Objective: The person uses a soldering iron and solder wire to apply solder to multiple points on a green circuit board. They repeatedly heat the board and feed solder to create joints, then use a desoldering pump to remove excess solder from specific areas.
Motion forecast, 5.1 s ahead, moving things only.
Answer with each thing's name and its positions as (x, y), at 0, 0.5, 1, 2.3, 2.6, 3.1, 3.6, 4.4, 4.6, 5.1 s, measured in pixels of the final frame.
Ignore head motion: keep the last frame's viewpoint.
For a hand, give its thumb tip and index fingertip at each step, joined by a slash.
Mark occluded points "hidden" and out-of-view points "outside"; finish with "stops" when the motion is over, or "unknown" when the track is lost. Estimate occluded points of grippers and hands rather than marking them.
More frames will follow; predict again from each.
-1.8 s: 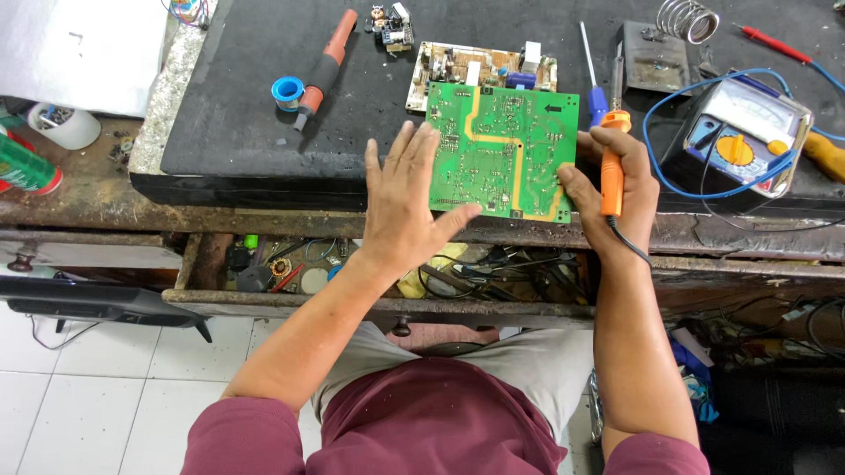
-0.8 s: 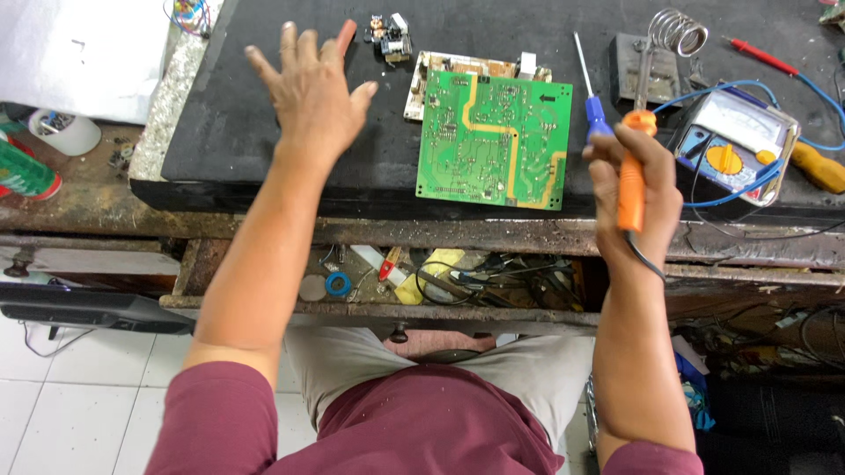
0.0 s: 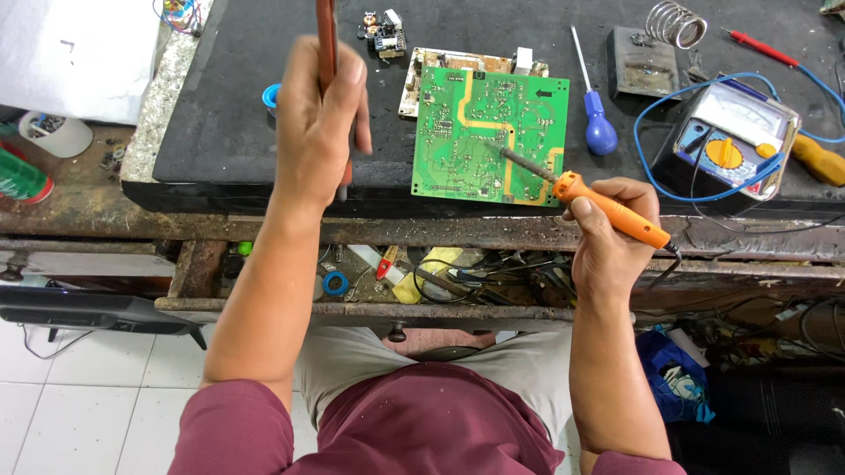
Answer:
orange soldering iron: (581, 195) (570, 197) (567, 195) (554, 201) stops
left hand: (360, 66)/(359, 80) (356, 97)/(392, 157) (401, 144)/(389, 114) (412, 145)/(408, 122) (408, 146)/(407, 126) stops
right hand: (581, 201)/(604, 192) (570, 204)/(597, 196) (576, 204)/(598, 193) (553, 210)/(579, 200) (555, 213)/(581, 203) (548, 215)/(573, 205) (550, 213)/(577, 203) (548, 220)/(573, 208) stops

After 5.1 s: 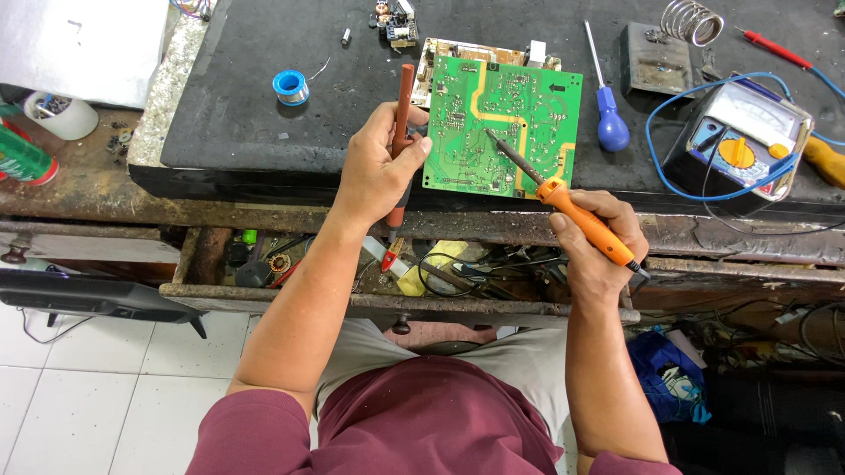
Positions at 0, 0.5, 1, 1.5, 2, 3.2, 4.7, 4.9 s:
red desoldering pump: (400, 150) (400, 151) (400, 152) (267, 74) (336, 103) (419, 128) (359, 88) (328, 87)
blue solder wire spool: (291, 88) (291, 88) (291, 88) (289, 84) (363, 105) (438, 131) (372, 93) (340, 106)
left hand: (421, 142)/(423, 118) (421, 143)/(424, 120) (421, 144)/(424, 119) (318, 87)/(272, 57) (369, 110)/(366, 93) (446, 139)/(447, 108) (392, 103)/(374, 80) (365, 95)/(326, 69)

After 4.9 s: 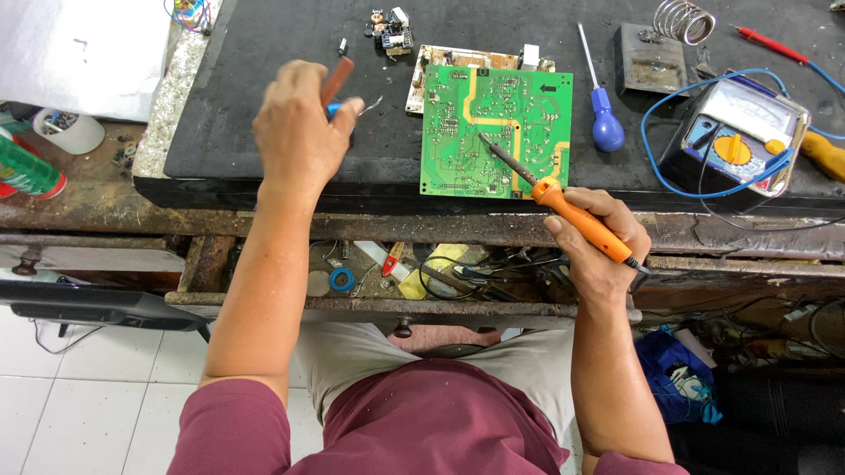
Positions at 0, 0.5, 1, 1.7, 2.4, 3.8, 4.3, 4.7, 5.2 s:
orange soldering iron: (556, 199) (555, 199) (554, 201) (554, 200) (554, 199) (563, 198) stops
red desoldering pump: (325, 96) (321, 98) (349, 62) (445, 55) (496, 58) (416, 137) stops
left hand: (361, 103)/(323, 79) (310, 70)/(333, 78) (374, 72)/(371, 63) (460, 36)/(463, 23) (522, 73)/(520, 62) (446, 146)/(419, 108) (436, 148)/(428, 94) (432, 159)/(426, 96) (437, 156)/(428, 107)
right hand: (548, 221)/(572, 199) (550, 220)/(572, 199) (547, 219)/(572, 199) (548, 220)/(572, 198) (548, 219)/(572, 199) (560, 213)/(587, 196) (568, 209)/(588, 188) (567, 208)/(589, 187) (560, 213)/(585, 190)

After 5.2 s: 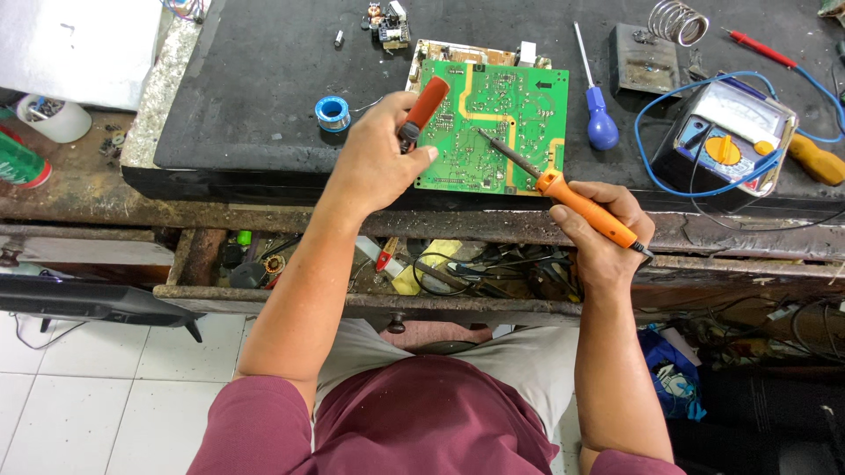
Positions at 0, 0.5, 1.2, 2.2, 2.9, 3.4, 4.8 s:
red desoldering pump: (408, 132) (429, 52) (470, 31) (429, 146) (411, 137) stops
left hand: (433, 152)/(424, 102) (455, 47)/(453, 35) (490, 29)/(489, 25) (434, 119)/(448, 179) (432, 161)/(410, 116) stops
right hand: (554, 211)/(579, 188) (553, 210)/(576, 187) (551, 211)/(574, 189) (571, 206)/(593, 196) (561, 201)/(588, 190) (558, 205)/(587, 193) (572, 199)/(595, 181)

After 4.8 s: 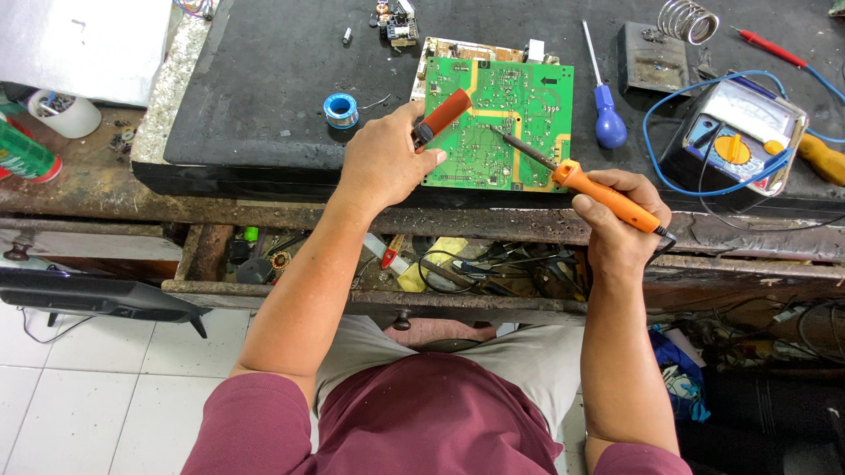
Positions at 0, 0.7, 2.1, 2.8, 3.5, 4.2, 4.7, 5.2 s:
orange soldering iron: (578, 181) (579, 181) (574, 186) (562, 194) (559, 195) (557, 197) (557, 197) (564, 200)
red desoldering pump: (421, 133) (422, 133) (420, 133) (421, 133) (415, 122) (490, 24) (490, 27) (515, 38)
left hand: (435, 155)/(420, 108) (435, 156)/(422, 108) (435, 156)/(420, 109) (437, 156)/(422, 109) (440, 139)/(427, 118) (514, 22)/(519, 17) (513, 22)/(515, 27) (540, 54)/(540, 42)
right hand: (580, 197)/(603, 179) (582, 195)/(604, 179) (571, 197)/(592, 185) (555, 206)/(580, 196) (557, 207)/(574, 196) (553, 210)/(574, 200) (554, 209)/(573, 199) (567, 212)/(582, 203)

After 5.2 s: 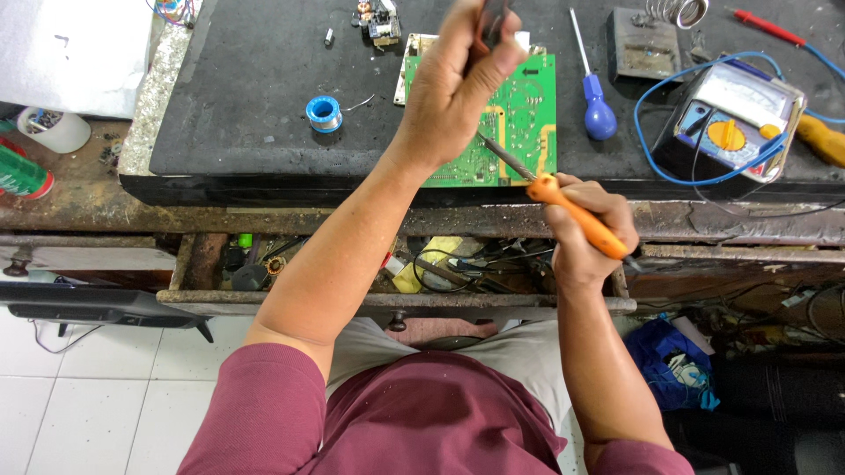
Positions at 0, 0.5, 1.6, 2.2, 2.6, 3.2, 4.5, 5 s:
orange soldering iron: (552, 195) (570, 185) (553, 186) stops
red desoldering pump: (488, 33) (411, 142) (400, 135) (394, 134) (391, 136) (319, 104) (416, 118) (419, 118)
blue solder wire spool: (323, 113) (323, 113) (323, 113) (323, 113) (323, 113) (333, 109) (435, 107) (436, 106)
left hand: (514, 48)/(515, 35) (404, 118)/(436, 187) (425, 146)/(412, 117) (419, 141)/(407, 112) (417, 143)/(404, 116) (354, 118)/(325, 107) (433, 120)/(433, 98) (436, 120)/(437, 98)
right hand: (555, 208)/(571, 198) (569, 194)/(590, 187) (549, 192)/(573, 186) (559, 193)/(579, 183) (566, 191)/(585, 182) (557, 190)/(573, 179) stops

